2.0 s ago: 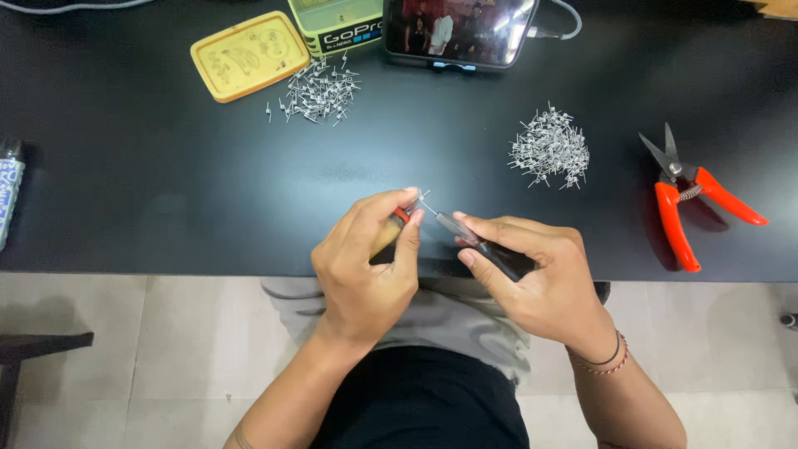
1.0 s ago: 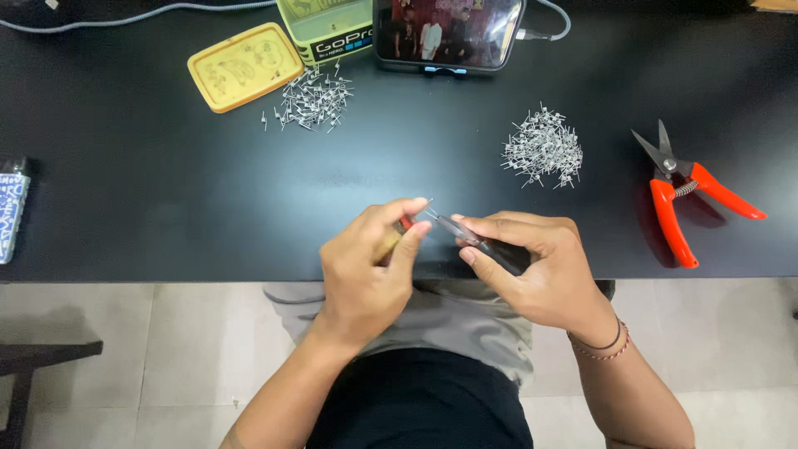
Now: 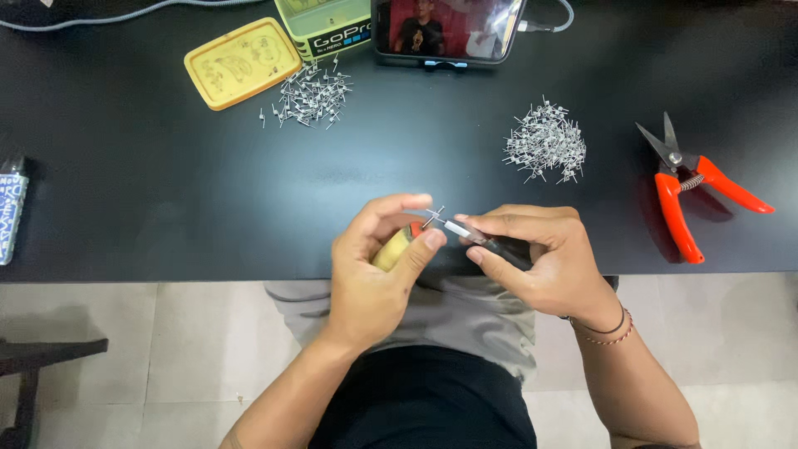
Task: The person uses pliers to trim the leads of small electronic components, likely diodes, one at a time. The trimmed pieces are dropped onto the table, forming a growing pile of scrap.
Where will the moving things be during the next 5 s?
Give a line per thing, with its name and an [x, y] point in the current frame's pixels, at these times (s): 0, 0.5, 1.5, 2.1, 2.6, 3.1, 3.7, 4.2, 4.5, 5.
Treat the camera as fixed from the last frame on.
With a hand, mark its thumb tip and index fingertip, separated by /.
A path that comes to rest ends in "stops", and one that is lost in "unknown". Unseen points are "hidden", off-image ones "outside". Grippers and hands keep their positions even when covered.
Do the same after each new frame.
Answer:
black-handled pliers: [486, 243] [490, 241] [532, 271] [552, 235] [579, 191] [583, 198] [521, 247] [471, 251] stops
wooden-handled pin tool: [397, 246] [398, 246] [396, 357] [297, 205] [309, 219] [352, 239] [407, 262] [364, 253] [368, 254] [366, 245]
small metal component with wire leads: [435, 215] [438, 214] [430, 394] hidden hidden hidden hidden hidden hidden hidden
small metal component with wire leads: hidden hidden hidden hidden hidden hidden [456, 236] [412, 218] stops
left hand: [437, 230]/[425, 197] [433, 224]/[439, 209] [429, 386]/[416, 340] [318, 186]/[267, 122] [327, 197]/[329, 186] [378, 230]/[383, 197] [454, 251]/[458, 226] [400, 231]/[410, 220] [406, 231]/[421, 216] [406, 223]/[408, 232]
right hand: [469, 250]/[462, 231] [473, 249]/[466, 230] [502, 279]/[497, 241] [533, 236]/[531, 218] [560, 183]/[574, 207] [552, 186]/[547, 193] [464, 241]/[469, 239] [447, 258]/[442, 224] stops

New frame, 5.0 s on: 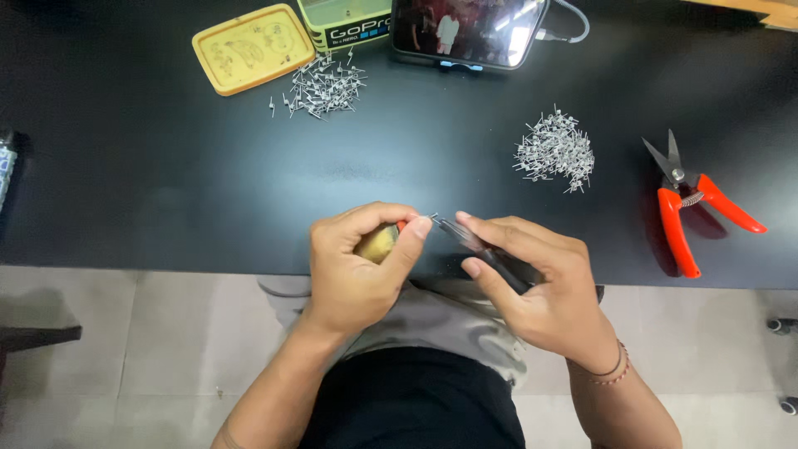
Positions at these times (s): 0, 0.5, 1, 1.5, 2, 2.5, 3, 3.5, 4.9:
black-handled pliers: [486, 252] [484, 250] [478, 247] [475, 244] [476, 246] [478, 246] [482, 250] [487, 256] [590, 203]
wooden-handled pin tool: [379, 242] [371, 242] [376, 243] [385, 233] [396, 225] hidden hidden hidden [338, 196]
small metal component with wire leads: [433, 217] [421, 206] [419, 208] [422, 195] [424, 197] [433, 208] [438, 214] [443, 227] hidden
left hand: [422, 222]/[423, 231] [405, 215]/[423, 200] [419, 229]/[421, 207] [415, 208]/[419, 191] [410, 206]/[416, 193] [419, 213]/[422, 206] [425, 217]/[428, 212] [424, 240]/[439, 230] [362, 175]/[314, 99]
right hand: [466, 261]/[461, 220] [460, 255]/[458, 224] [454, 252]/[452, 224] [457, 251]/[455, 227] [458, 252]/[454, 227] [462, 253]/[457, 231] [464, 254]/[461, 234] [465, 260]/[462, 242] [572, 199]/[587, 217]

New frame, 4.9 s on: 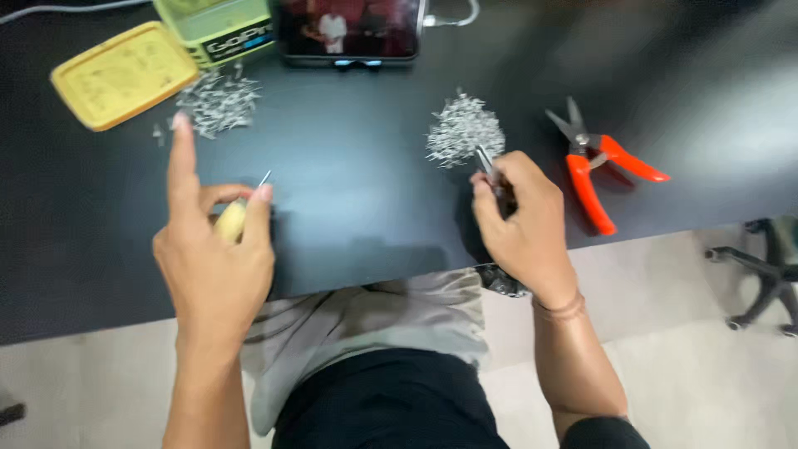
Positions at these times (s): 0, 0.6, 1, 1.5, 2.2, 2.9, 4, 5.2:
black-handled pliers: [496, 182] [480, 176] [460, 208] [425, 231] [385, 248] [405, 244] [388, 240] [401, 244]
wooden-handled pin tool: [233, 220] [303, 259] [341, 275] [319, 269] [284, 262] [283, 258] [293, 259] [309, 259]
small metal component with wire leads: hidden hidden [365, 233] [340, 236] [294, 226] [302, 225] [302, 206] [325, 219]
left hand: [259, 192]/[177, 121] [343, 238]/[327, 199] [389, 257]/[390, 227] [367, 247]/[364, 231] [319, 236]/[329, 224] [317, 227]/[318, 211] [316, 214]/[317, 199] [338, 232]/[332, 213]
right hand: [480, 180]/[496, 196] [444, 179]/[444, 185] [409, 226]/[409, 223] [385, 252]/[397, 222] [365, 257]/[352, 216] [384, 256]/[373, 212] [371, 250]/[358, 216] [383, 249]/[369, 223]

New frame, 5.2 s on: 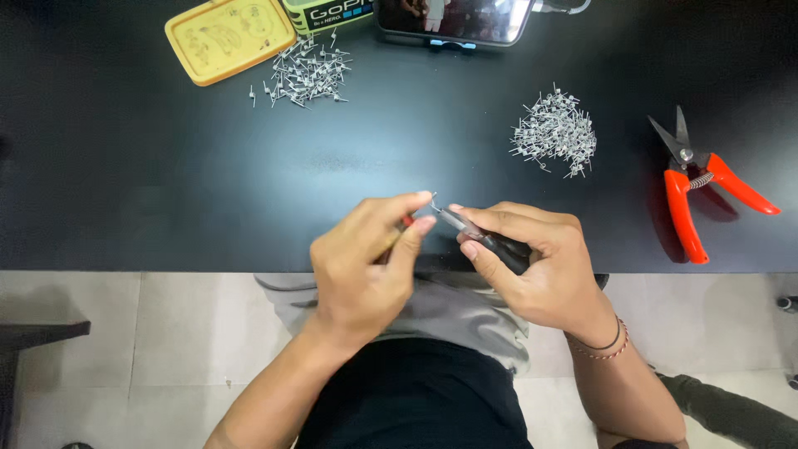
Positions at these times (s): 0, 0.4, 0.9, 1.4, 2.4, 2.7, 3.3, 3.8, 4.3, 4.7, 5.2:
black-handled pliers: [484, 238] [484, 243] [486, 244] [550, 207] [545, 207] [397, 229] [487, 239] [486, 245] [495, 253] [482, 241] [481, 240]
wooden-handled pin tool: [393, 239] [385, 246] [384, 238] [318, 189] [413, 257] [402, 251] [378, 240] stops
small metal component with wire leads: [434, 203] [435, 212] [437, 208] [355, 99] stops
small metal component with wire leads: hidden hidden hidden hidden hidden [326, 234] [423, 205] [431, 209] [426, 212] [420, 204] [426, 204]
left hand: [424, 217]/[423, 197] [426, 229]/[430, 208] [421, 213]/[432, 207] [348, 167]/[297, 93] [459, 241]/[472, 210] [315, 238]/[319, 225] [414, 218]/[418, 209] [417, 215]/[425, 226] [417, 214]/[410, 193] [423, 227]/[423, 202] [421, 225]/[429, 205]
right hand: [464, 241]/[454, 212] [464, 246]/[455, 215] [468, 253]/[460, 215] [534, 205]/[541, 216] [478, 207]/[480, 209] [358, 243]/[364, 217] [460, 246]/[460, 200] [459, 250]/[457, 206] [469, 259]/[465, 213] [456, 249]/[455, 207] [455, 245]/[453, 204]

